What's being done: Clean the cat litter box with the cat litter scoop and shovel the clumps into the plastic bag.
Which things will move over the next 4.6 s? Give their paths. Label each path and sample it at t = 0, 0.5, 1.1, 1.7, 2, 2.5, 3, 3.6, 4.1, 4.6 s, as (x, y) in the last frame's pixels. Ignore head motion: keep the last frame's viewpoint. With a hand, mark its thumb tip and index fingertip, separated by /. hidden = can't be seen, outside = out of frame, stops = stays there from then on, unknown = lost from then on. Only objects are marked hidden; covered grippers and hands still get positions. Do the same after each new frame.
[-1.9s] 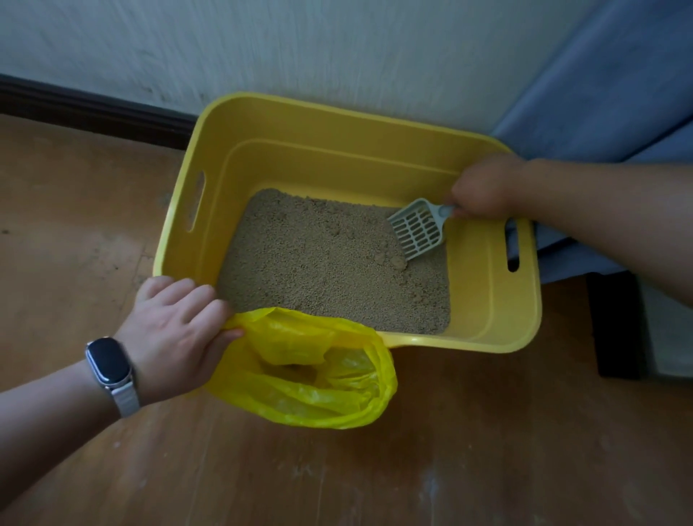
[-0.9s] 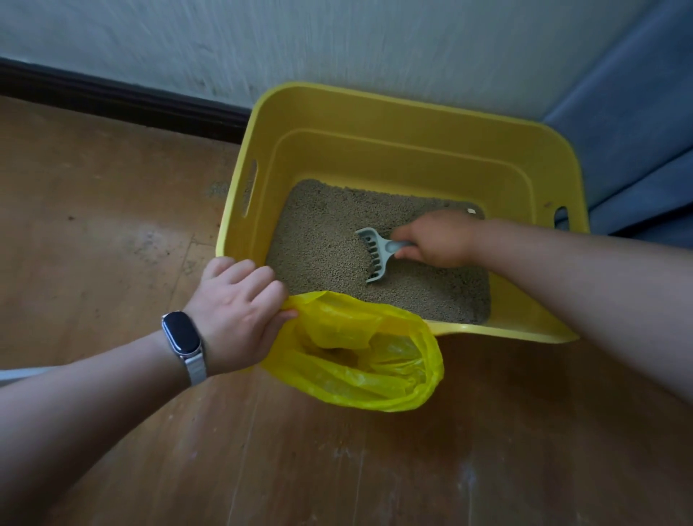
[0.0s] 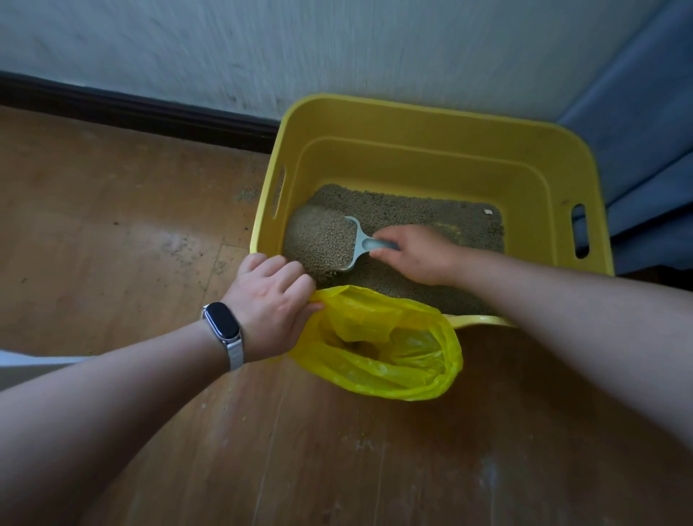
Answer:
light blue slotted litter scoop: (344, 243) (397, 209) (461, 211) (454, 227) (434, 254) (396, 307) (401, 307) (446, 258) (535, 287) (506, 230)
right hand: (372, 249)/(378, 254) (443, 226)/(440, 230) (510, 231)/(502, 238) (497, 249)/(492, 253) (483, 274)/(479, 273) (453, 318)/(450, 295) (477, 313)/(477, 299) (490, 269)/(497, 276) (557, 275)/(581, 274) (537, 194)/(546, 195)

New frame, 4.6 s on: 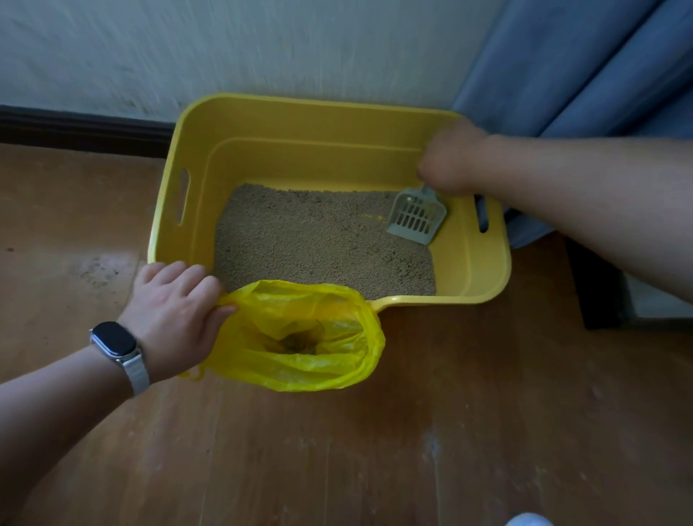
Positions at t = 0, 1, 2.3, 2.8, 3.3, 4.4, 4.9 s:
light blue slotted litter scoop: (418, 214) (387, 264) (273, 257) (302, 211) (369, 187) (382, 190) (343, 228)
right hand: (439, 177)/(447, 177) (403, 266)/(422, 261) (281, 269)/(306, 277) (332, 230)/(356, 244) (399, 212)/(421, 232) (405, 214)/(416, 235) (377, 257)/(400, 269)

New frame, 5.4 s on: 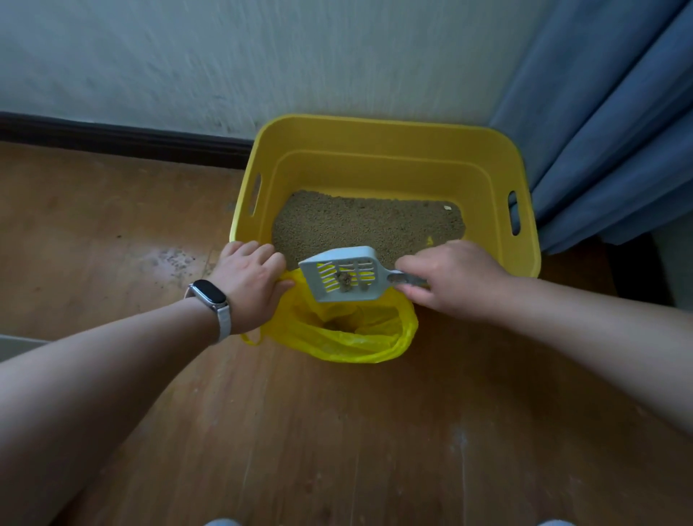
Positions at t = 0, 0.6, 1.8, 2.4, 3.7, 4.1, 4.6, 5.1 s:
light blue slotted litter scoop: (353, 274) (346, 286) (343, 256) (470, 224) (445, 203) (401, 207) (338, 199) (330, 198)
yellow plastic bag: (341, 320) (341, 317) (340, 316) (339, 312) (341, 310) (343, 310) (343, 306) (344, 304)
right hand: (396, 285)/(404, 275) (401, 283)/(404, 275) (397, 266)/(401, 257) (488, 224)/(509, 225) (456, 193)/(466, 188) (413, 204)/(419, 206) (344, 199)/(355, 203) (336, 201)/(344, 206)

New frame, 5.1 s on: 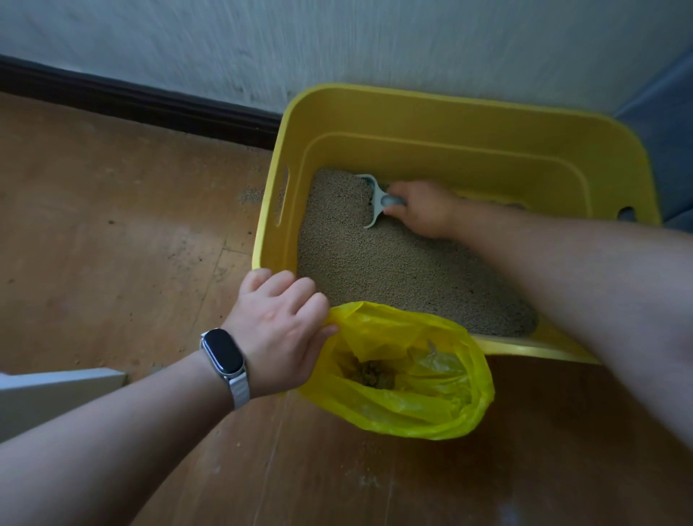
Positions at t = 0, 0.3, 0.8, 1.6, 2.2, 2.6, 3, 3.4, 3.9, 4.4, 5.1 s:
light blue slotted litter scoop: (375, 201) (377, 208) (364, 206) (446, 204) (444, 210) (464, 221) (442, 295) (413, 335) (412, 332) (493, 232) (497, 249)
yellow plastic bag: (398, 370) (399, 368) (398, 367) (394, 366) (393, 367) (393, 368) (393, 374) (392, 374) (390, 385) (392, 369) (397, 367)
right hand: (383, 206)/(391, 211) (382, 216)/(390, 223) (400, 225)/(406, 233) (479, 237)/(482, 251) (482, 240)/(484, 254) (505, 253)/(509, 262) (513, 324)/(513, 296) (485, 338)/(494, 322) (492, 350)/(487, 336) (523, 261)/(520, 257) (523, 254)/(516, 238)

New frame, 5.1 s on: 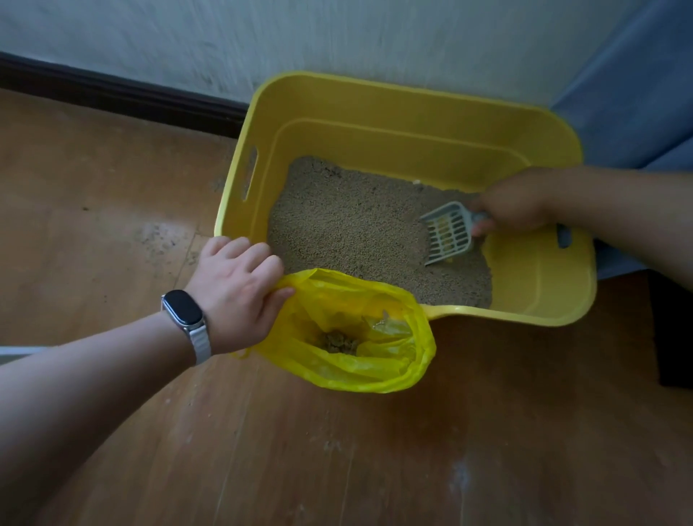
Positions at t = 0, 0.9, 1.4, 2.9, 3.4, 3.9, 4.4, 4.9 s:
light blue slotted litter scoop: (450, 230) (336, 235) (363, 198) (476, 166) (448, 202) (377, 273) (360, 334) (380, 322)
right hand: (471, 233)/(468, 219) (329, 249)/(347, 244) (386, 219)/(401, 230) (490, 203)/(504, 225) (469, 232)/(489, 250) (419, 294)/(431, 274) (405, 333)/(415, 317) (418, 292)/(426, 290)

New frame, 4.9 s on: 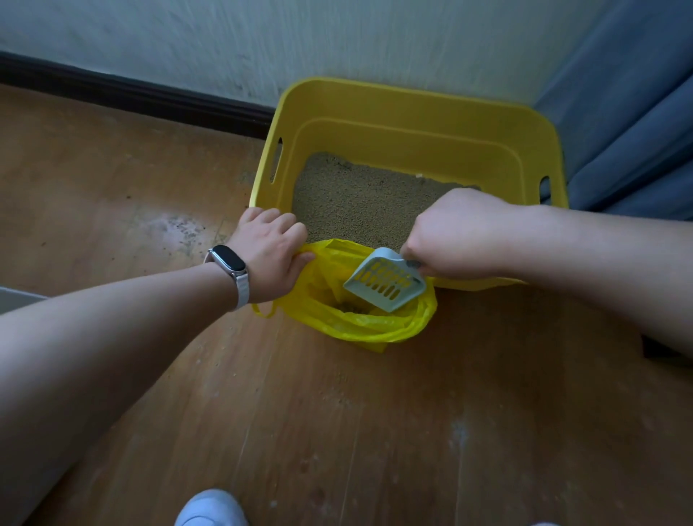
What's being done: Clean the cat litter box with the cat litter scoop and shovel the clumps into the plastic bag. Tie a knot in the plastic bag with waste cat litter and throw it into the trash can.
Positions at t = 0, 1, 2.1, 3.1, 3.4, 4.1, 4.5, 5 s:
light blue slotted litter scoop: (387, 279) (345, 287) (393, 223) (389, 238) stops
left hand: (311, 251)/(288, 247) (311, 251)/(289, 245) (311, 251)/(290, 248) (297, 255)/(290, 216) (286, 265)/(259, 248) (259, 262)/(252, 271) (267, 269)/(271, 269) (289, 290)/(282, 283)
right hand: (418, 253)/(426, 253) (412, 266)/(392, 264) (412, 233)/(413, 233) (399, 251)/(406, 244) (419, 329)/(413, 313) (436, 323)/(437, 317) (439, 288)/(428, 281) (443, 265)/(430, 264)

